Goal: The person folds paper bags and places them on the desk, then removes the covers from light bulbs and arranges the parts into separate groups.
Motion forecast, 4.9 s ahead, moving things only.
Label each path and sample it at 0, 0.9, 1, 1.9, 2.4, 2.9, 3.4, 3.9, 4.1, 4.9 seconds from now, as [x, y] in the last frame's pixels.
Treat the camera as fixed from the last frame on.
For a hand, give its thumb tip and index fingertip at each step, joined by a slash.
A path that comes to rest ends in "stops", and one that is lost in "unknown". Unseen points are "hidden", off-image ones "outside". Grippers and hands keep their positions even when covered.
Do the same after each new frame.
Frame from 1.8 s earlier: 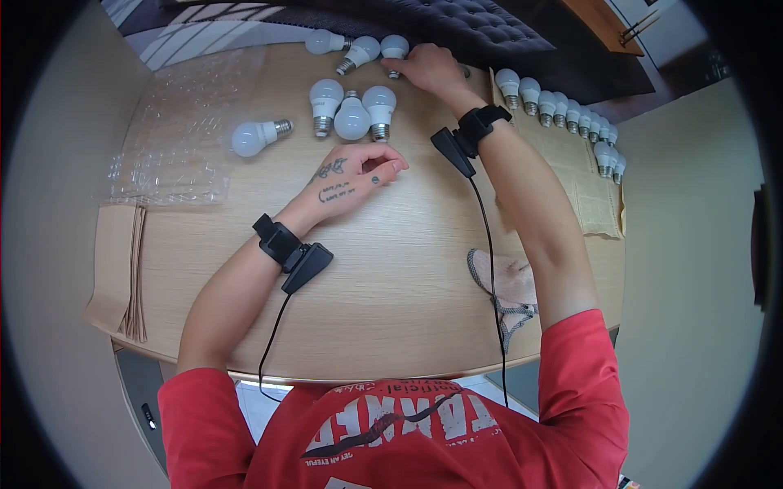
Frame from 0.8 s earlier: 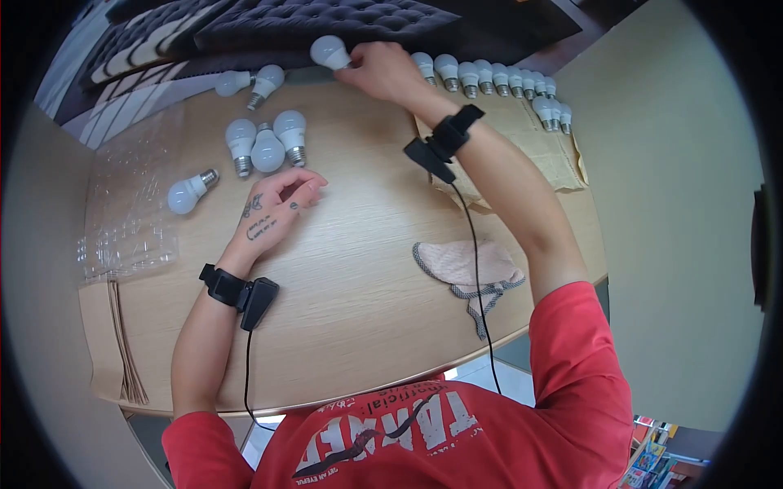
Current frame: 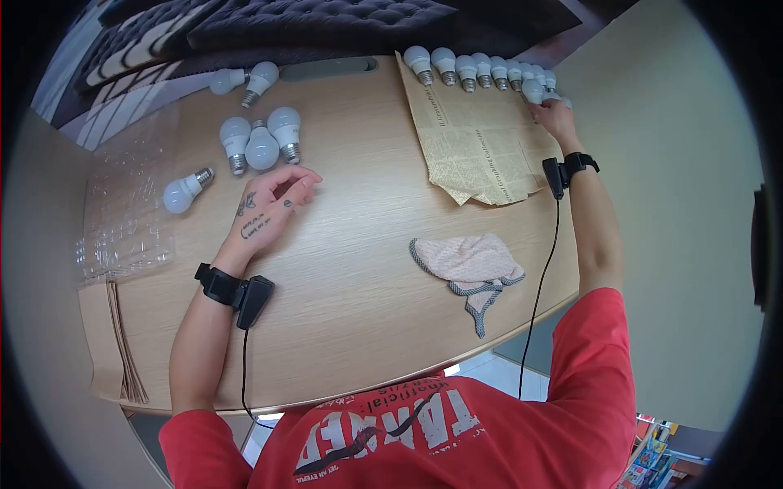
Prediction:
white light bulb: [535, 93] [505, 105] stops
white light bulb: [286, 131] [286, 131] [286, 131] [305, 108] [321, 91] [503, 69] [514, 97] [512, 96] [508, 96] [526, 99]
right hand: [530, 103]/[540, 109] [522, 77]/[533, 77] [498, 63]/[505, 59] [320, 122]/[315, 111] [334, 107]/[343, 88] [499, 83]/[514, 81] [510, 106]/[526, 112] [511, 108]/[527, 114] [509, 103]/[527, 105] [288, 134]/[255, 130]

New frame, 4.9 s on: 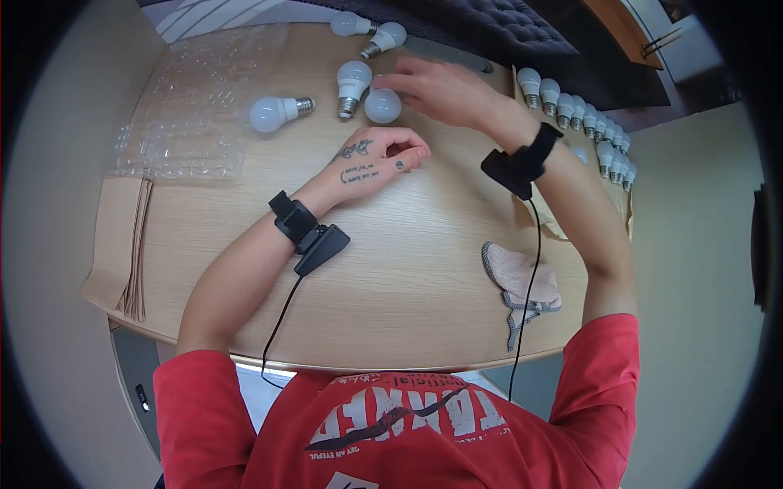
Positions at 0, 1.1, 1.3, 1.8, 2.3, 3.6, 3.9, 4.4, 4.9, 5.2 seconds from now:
white light bulb: [382, 104] [581, 144] [578, 143] [587, 144] [587, 142] hidden [585, 144] stops
white light bulb: [387, 38] [387, 38] [387, 38] [387, 38] [387, 38] [387, 38] [387, 38] [384, 38] [408, 38] [406, 42]
right hand: [410, 100]/[379, 82] [574, 158]/[586, 151] [571, 157]/[581, 159] [579, 155]/[591, 160] [580, 151]/[597, 154] [567, 124]/[577, 115] [570, 92]/[581, 84] [395, 54]/[379, 33] [411, 54]/[424, 30] [412, 60]/[427, 44]

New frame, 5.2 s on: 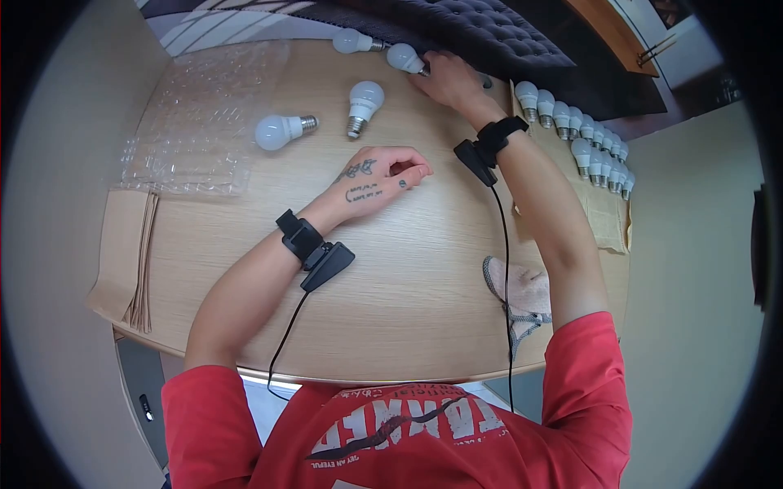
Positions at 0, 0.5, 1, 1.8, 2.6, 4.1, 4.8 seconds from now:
white light bulb: [406, 59] [538, 51] [571, 143] [573, 149] stops
white light bulb: [363, 105] [363, 105] [363, 105] [363, 105] [363, 105] [558, 106] [557, 144]
right hand: [413, 77]/[427, 61] [530, 69]/[543, 64] [567, 156]/[576, 160] [565, 161]/[576, 165] [565, 117]/[579, 114] [545, 108]/[561, 92] [546, 143]/[563, 127]

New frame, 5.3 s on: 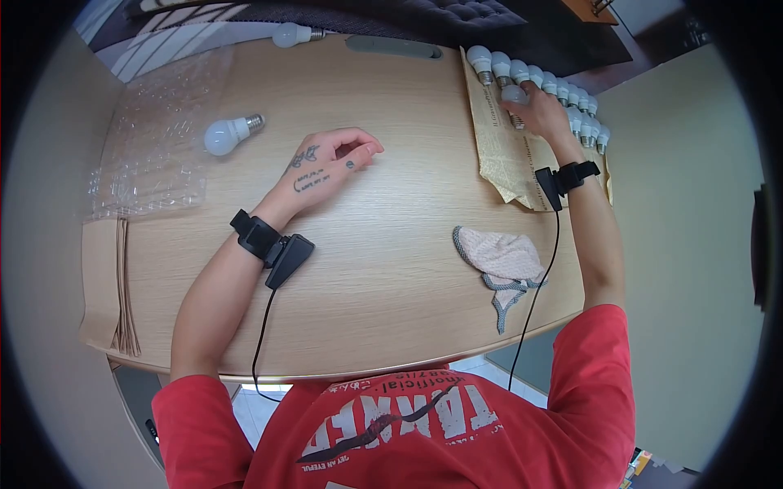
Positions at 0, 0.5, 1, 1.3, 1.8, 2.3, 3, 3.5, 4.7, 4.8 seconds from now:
white light bulb: [291, 34] [291, 34] [289, 35] [289, 36] [303, 36] [496, 64] [498, 96] hidden [498, 99] [498, 99]
white light bulb: [229, 134] [229, 134] [229, 134] [229, 134] [229, 134] [229, 134] [229, 134] [229, 134] [334, 70] [435, 46]
right hand: [505, 103]/[524, 84] [458, 46]/[471, 30] [311, 43]/[312, 23] [302, 46]/[307, 31] [315, 53]/[333, 43] [493, 82]/[507, 87] [491, 111]/[514, 119] [448, 79]/[472, 81] [368, 89]/[374, 74] [450, 77]/[456, 66]

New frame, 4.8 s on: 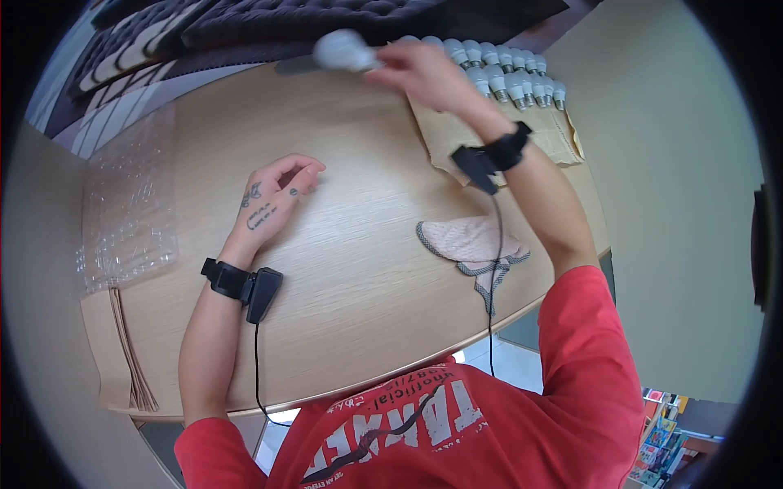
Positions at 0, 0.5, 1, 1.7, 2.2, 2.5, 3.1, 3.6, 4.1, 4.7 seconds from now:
white light bulb: [346, 53] [559, 112] [569, 118] [569, 117] hidden hidden hidden [568, 118] stops
right hand: [372, 77]/[378, 65] [556, 124]/[563, 133] [570, 132]/[577, 136] [571, 131]/[580, 125] [556, 104]/[568, 96] [545, 96]/[559, 89] [536, 94]/[539, 73] [511, 95]/[501, 65] [508, 92]/[499, 64] [485, 256]/[479, 242]

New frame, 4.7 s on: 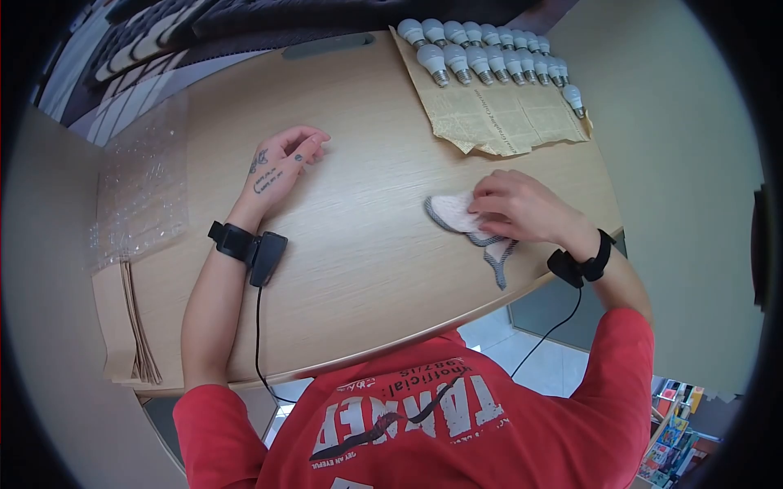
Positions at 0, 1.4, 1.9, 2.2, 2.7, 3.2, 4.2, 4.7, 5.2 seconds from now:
white light bulb: [574, 99] [574, 99] [574, 99] [574, 99] [571, 92] [569, 93] [348, 120] [345, 128] [348, 134]
pink cloth with gray trim: [475, 220] [514, 201] stops
right hand: [489, 221]/[483, 207] [370, 167]/[369, 167] [394, 112]/[393, 113] [505, 44]/[506, 43] [571, 88]/[578, 78] [565, 94]/[575, 83] [344, 136]/[341, 97] [344, 140]/[344, 110] [344, 124]/[340, 120]

